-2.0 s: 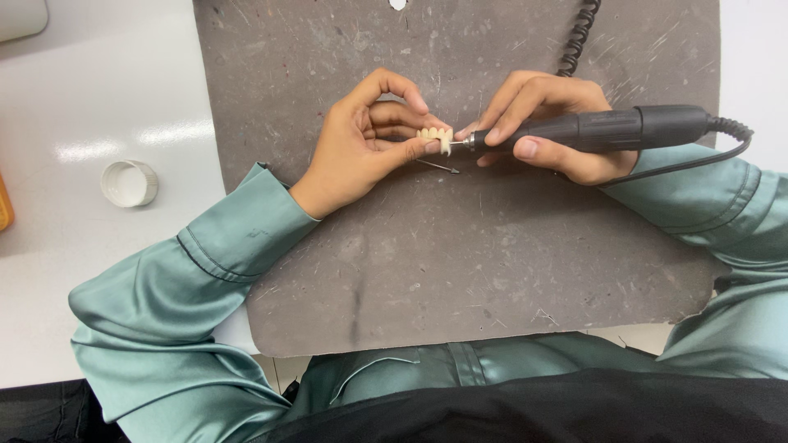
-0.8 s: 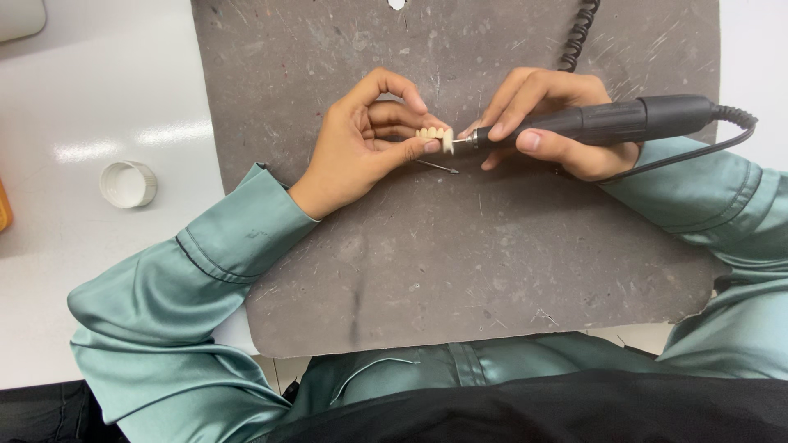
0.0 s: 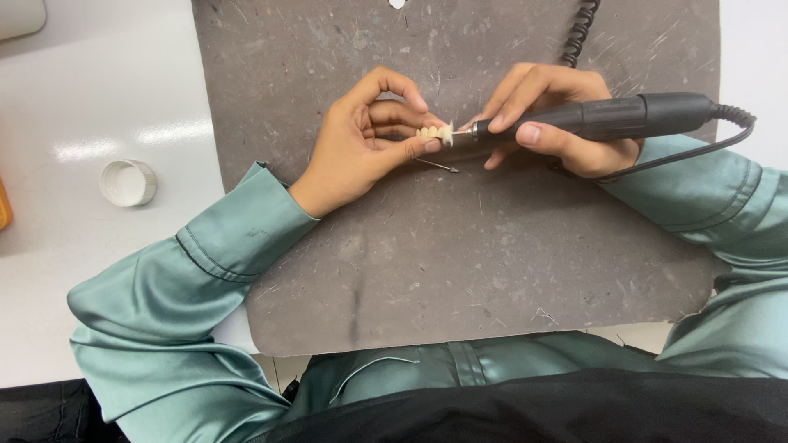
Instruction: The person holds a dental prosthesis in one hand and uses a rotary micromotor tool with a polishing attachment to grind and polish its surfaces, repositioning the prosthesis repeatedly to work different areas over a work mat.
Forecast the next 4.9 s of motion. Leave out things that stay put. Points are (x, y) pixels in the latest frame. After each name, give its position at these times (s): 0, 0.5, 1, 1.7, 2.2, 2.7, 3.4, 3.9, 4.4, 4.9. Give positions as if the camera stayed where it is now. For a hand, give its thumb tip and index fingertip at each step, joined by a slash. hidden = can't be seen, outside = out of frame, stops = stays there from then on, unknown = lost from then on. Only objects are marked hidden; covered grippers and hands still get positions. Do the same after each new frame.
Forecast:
ivory dental bridge: (433, 133) (433, 133) (434, 133) (435, 131) (434, 135) (425, 135) (446, 167) (450, 168) (460, 158) (451, 139)
black rotary micromotor handpiece: (589, 119) (590, 117) (590, 118) (590, 115) (587, 117) (589, 97) (552, 145) (550, 149) (552, 141) (556, 130)
left hand: (428, 140)/(416, 105) (428, 141)/(417, 106) (429, 141)/(417, 106) (428, 141)/(416, 105) (428, 144)/(416, 113) (425, 139)/(408, 118) (442, 178)/(431, 167) (446, 176)/(443, 148) (452, 177)/(451, 147) (432, 146)/(435, 130)
right hand: (521, 131)/(504, 128) (523, 132)/(504, 129) (526, 127)/(505, 126) (527, 122)/(506, 125) (521, 132)/(501, 134) (562, 91)/(507, 88) (480, 169)/(486, 149) (478, 175)/(488, 140) (476, 160)/(495, 120) (484, 147)/(500, 115)

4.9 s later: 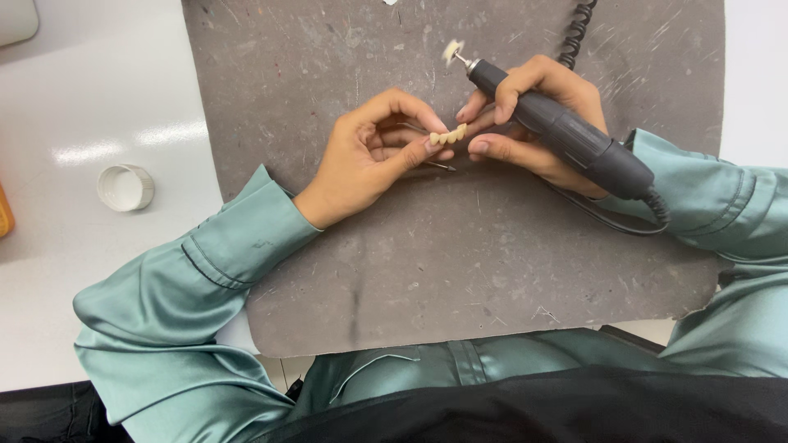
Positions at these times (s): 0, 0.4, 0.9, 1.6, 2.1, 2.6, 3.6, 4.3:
ivory dental bridge: (449, 137) (451, 147) (440, 133) (438, 132) (435, 125) (441, 131) (438, 125) (438, 125)
black rotary micromotor handpiece: (557, 126) (554, 132) (588, 104) (590, 125) (590, 125) (589, 116) (587, 98) (588, 97)
left hand: (430, 144)/(432, 128) (440, 167)/(440, 137) (433, 145)/(433, 131) (436, 145)/(431, 131) (429, 138)/(425, 125) stops
right hand: (483, 143)/(499, 112) (480, 146)/(494, 121) (538, 107)/(512, 62) (521, 141)/(500, 118) (523, 140)/(501, 118) (523, 129)/(501, 107) (532, 108)/(504, 98) (531, 109)/(503, 99)

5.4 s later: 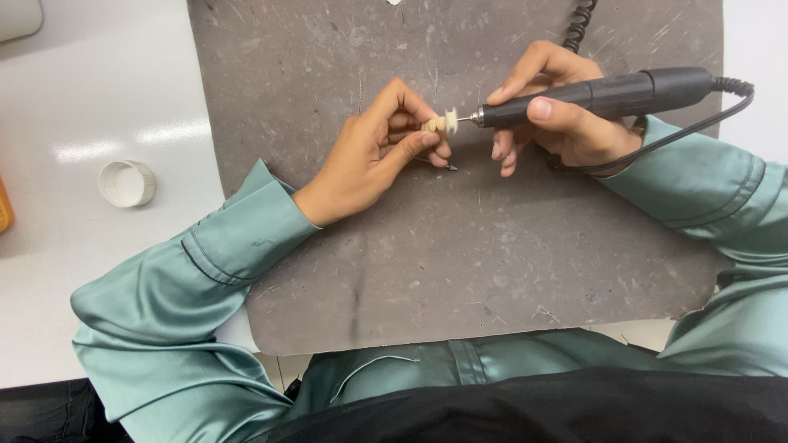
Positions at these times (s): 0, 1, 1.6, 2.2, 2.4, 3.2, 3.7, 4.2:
black rotary micromotor handpiece: (591, 98) (587, 95) (588, 83) (581, 97) (580, 100) (576, 101) (575, 106) (573, 107)
right hand: (534, 104)/(506, 95) (532, 101)/(503, 98) (549, 82)/(508, 78) (535, 101)/(496, 80) (534, 104)/(493, 84) (527, 107)/(492, 81) (521, 116)/(488, 85) (520, 121)/(488, 85)

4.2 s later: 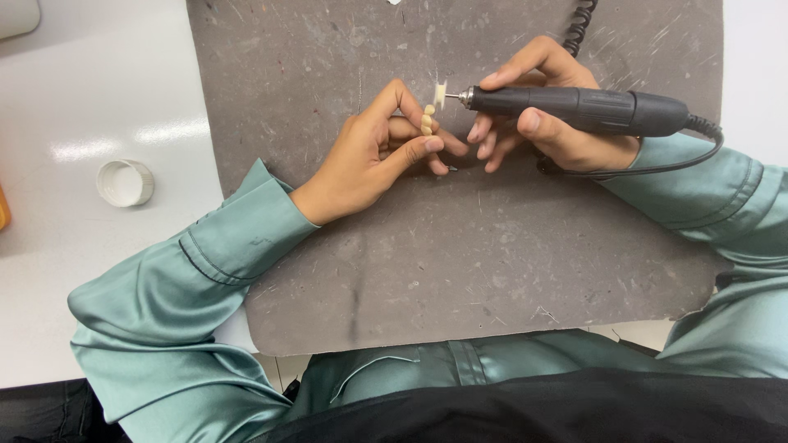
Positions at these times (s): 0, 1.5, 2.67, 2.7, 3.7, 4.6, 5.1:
ivory dental bridge: (427, 119) (435, 117) (435, 117) (436, 118) (436, 119) (446, 154) (447, 158)
black rotary micromotor handpiece: (573, 107) (568, 109) (576, 103) (576, 104) (582, 106) (585, 93) (585, 87)
left hand: (430, 139)/(413, 129) (432, 139)/(425, 131) (430, 132)/(420, 125) (430, 133)/(421, 125) (427, 132)/(424, 119) (442, 173)/(428, 152) (443, 178)/(429, 157)
right hand: (520, 121)/(488, 85) (515, 127)/(484, 89) (522, 114)/(493, 90) (521, 116)/(492, 92) (520, 125)/(497, 107) (537, 100)/(500, 131) (536, 95)/(506, 120)

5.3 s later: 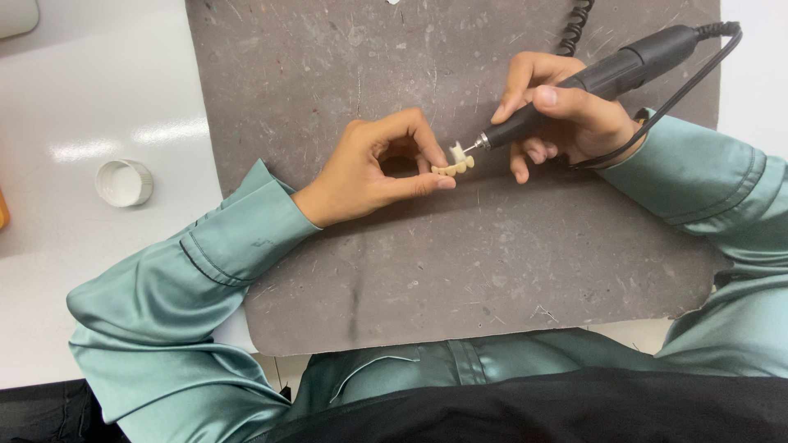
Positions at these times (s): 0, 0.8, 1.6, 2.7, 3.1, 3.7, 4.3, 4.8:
ivory dental bridge: (453, 169) (451, 163) (441, 144) (445, 157) (445, 150) (445, 142) stops
left hand: (444, 187)/(430, 166) (445, 182)/(426, 163) (441, 174)/(422, 159) (445, 178)/(429, 158) (447, 177)/(425, 160) (440, 153)/(432, 150) stops
right hand: (536, 94)/(505, 117) (538, 91)/(502, 114) (539, 88)/(504, 109) (539, 90)/(501, 109) (555, 74)/(506, 98) (559, 74)/(509, 95) (530, 91)/(499, 109) (527, 89)/(500, 106)

